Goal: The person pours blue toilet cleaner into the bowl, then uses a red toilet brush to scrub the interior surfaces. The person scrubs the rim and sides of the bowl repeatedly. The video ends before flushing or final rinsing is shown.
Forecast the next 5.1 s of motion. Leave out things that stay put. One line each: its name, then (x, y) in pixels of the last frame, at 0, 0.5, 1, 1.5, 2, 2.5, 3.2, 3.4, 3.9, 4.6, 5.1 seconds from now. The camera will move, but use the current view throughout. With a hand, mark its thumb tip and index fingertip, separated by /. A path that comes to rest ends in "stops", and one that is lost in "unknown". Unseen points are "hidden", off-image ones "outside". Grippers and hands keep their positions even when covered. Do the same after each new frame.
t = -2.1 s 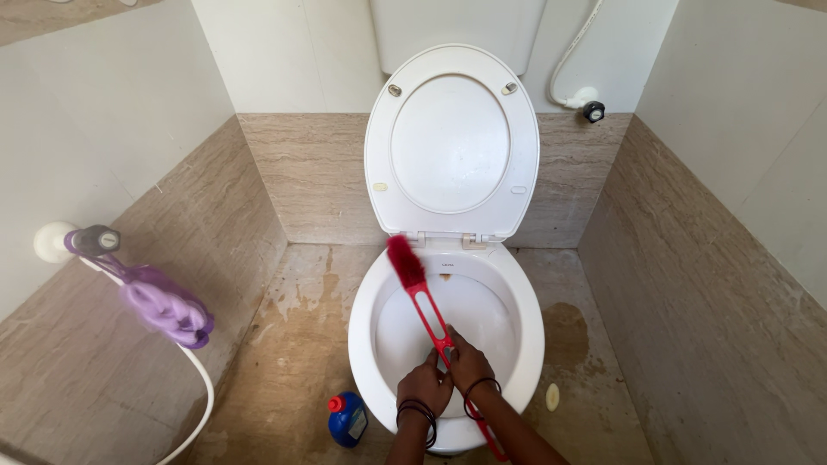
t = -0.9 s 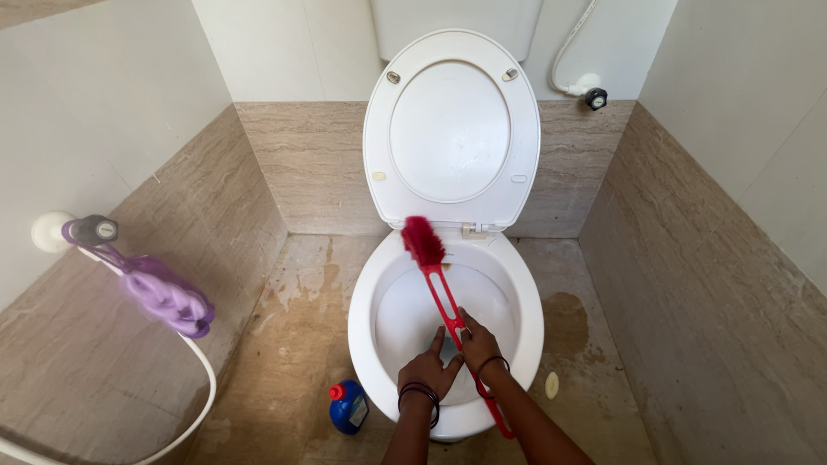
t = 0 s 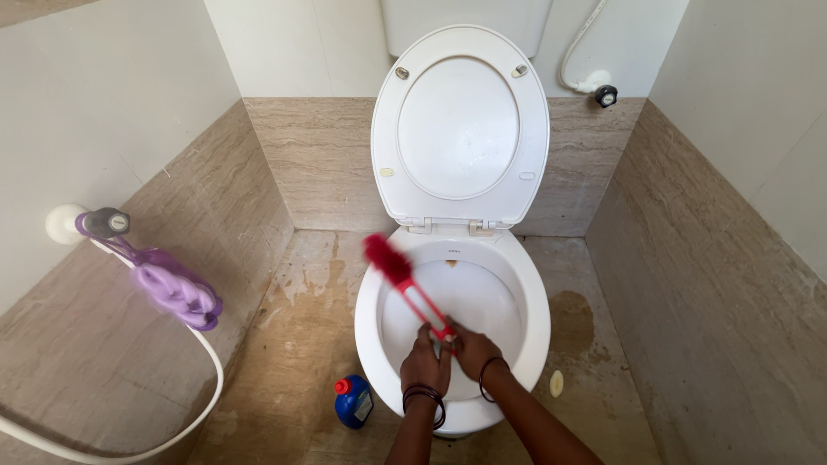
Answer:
red toilet brush: (430, 320) (426, 325) (420, 333) (426, 325) (435, 321) (462, 315) (473, 313) (472, 311) (454, 312) (438, 297) (458, 313)
left hand: (449, 337)/(429, 323) (446, 342)/(439, 333) (451, 337)/(435, 345) (453, 340)/(438, 341) (449, 343)/(437, 327) (456, 346)/(442, 317) (474, 374)/(454, 328) (485, 391)/(457, 342) (463, 393)/(449, 353) (392, 353)/(399, 330) (422, 354)/(412, 340)
right hand: (453, 338)/(445, 315) (452, 343)/(442, 320) (449, 348)/(438, 330) (450, 345)/(444, 325) (455, 355)/(448, 324) (461, 343)/(481, 319) (463, 337)/(474, 332) (458, 333)/(473, 326) (462, 341)/(444, 309) (438, 313)/(420, 296) (453, 327)/(441, 316)

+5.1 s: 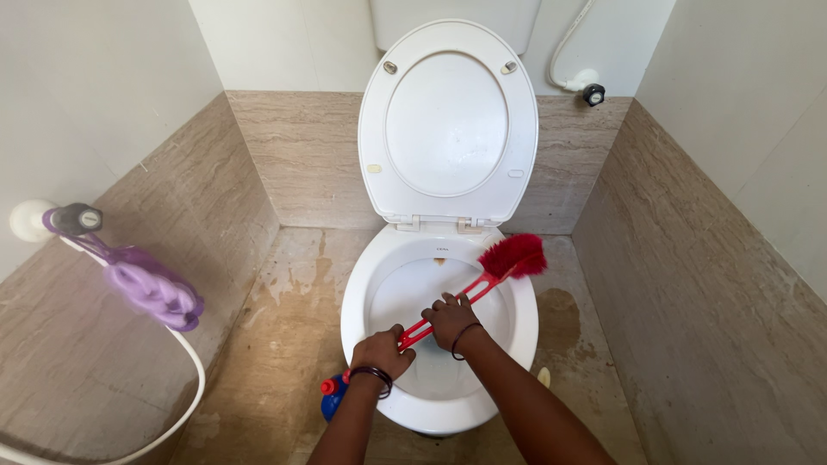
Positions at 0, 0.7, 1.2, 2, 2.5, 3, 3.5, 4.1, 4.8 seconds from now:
red toilet brush: (446, 311) (445, 319) (440, 313) (437, 311) (430, 305) (440, 309) (457, 318) (444, 319) (432, 322)
left hand: (410, 353)/(400, 339) (423, 345)/(399, 349) (420, 341)/(394, 343) (418, 342)/(395, 344) (416, 336)/(394, 337) (429, 363)/(417, 352) (452, 386)/(445, 382) (456, 378)/(449, 381) (467, 378)/(417, 326)
right hand: (441, 326)/(428, 315) (432, 341)/(428, 318) (427, 337)/(418, 312) (422, 342)/(414, 316) (422, 353)/(412, 311) (438, 318)/(439, 309) (457, 331)/(452, 323) (431, 339)/(454, 307) (436, 340)/(445, 306)

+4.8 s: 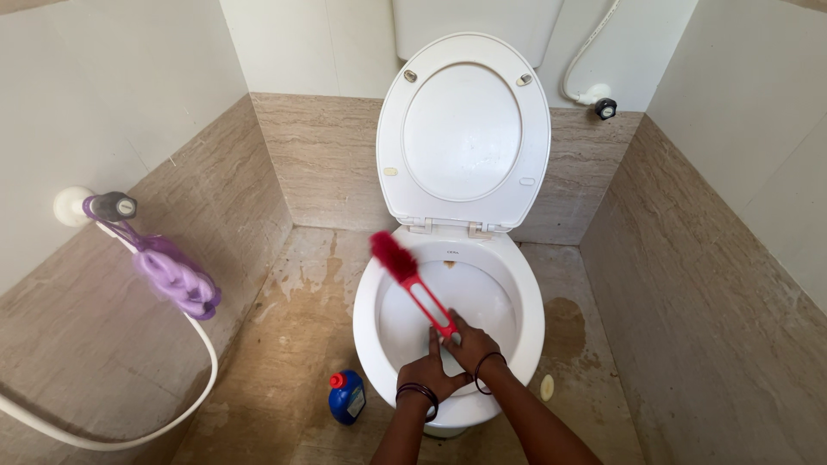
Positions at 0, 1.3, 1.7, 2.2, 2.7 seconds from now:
left hand: (476, 380)/(428, 328) (426, 348)/(430, 334) (427, 355)/(432, 330) (449, 352)/(447, 325) (459, 353)/(458, 327)
right hand: (445, 343)/(455, 310) (442, 354)/(442, 320) (443, 354)/(444, 321) (452, 348)/(457, 316) (466, 347)/(466, 314)

